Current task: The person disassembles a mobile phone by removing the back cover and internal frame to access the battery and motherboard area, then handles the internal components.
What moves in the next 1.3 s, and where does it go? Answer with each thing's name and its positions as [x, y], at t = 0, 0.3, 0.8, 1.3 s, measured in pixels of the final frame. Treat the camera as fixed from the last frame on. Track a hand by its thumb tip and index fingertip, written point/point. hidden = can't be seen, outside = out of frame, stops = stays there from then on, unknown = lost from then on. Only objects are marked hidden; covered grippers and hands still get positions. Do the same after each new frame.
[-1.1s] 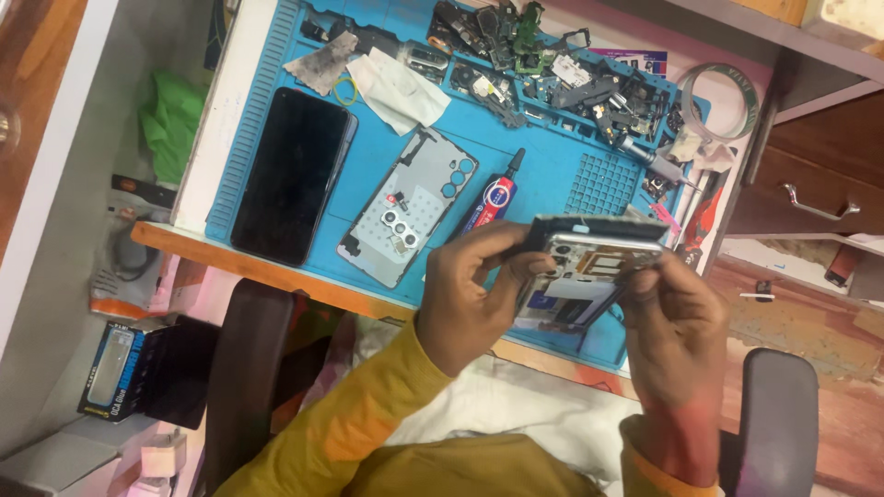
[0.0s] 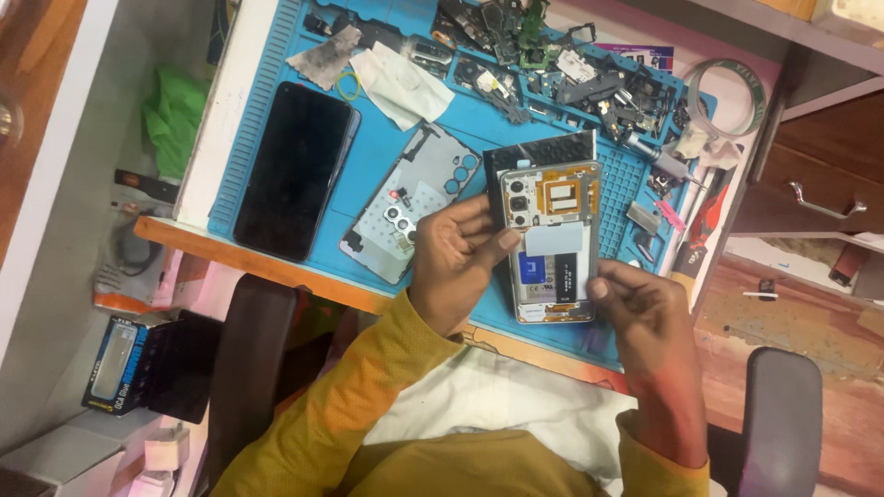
opened phone body with black screen panel: [548, 235] [525, 220] [514, 220] [514, 249]
left hand: [520, 236]/[522, 201] [494, 217]/[493, 185] [480, 244]/[468, 187] [485, 272]/[459, 224]
right hand: [590, 285]/[577, 266] [592, 288]/[582, 256] [616, 302]/[624, 273] [627, 304]/[629, 271]

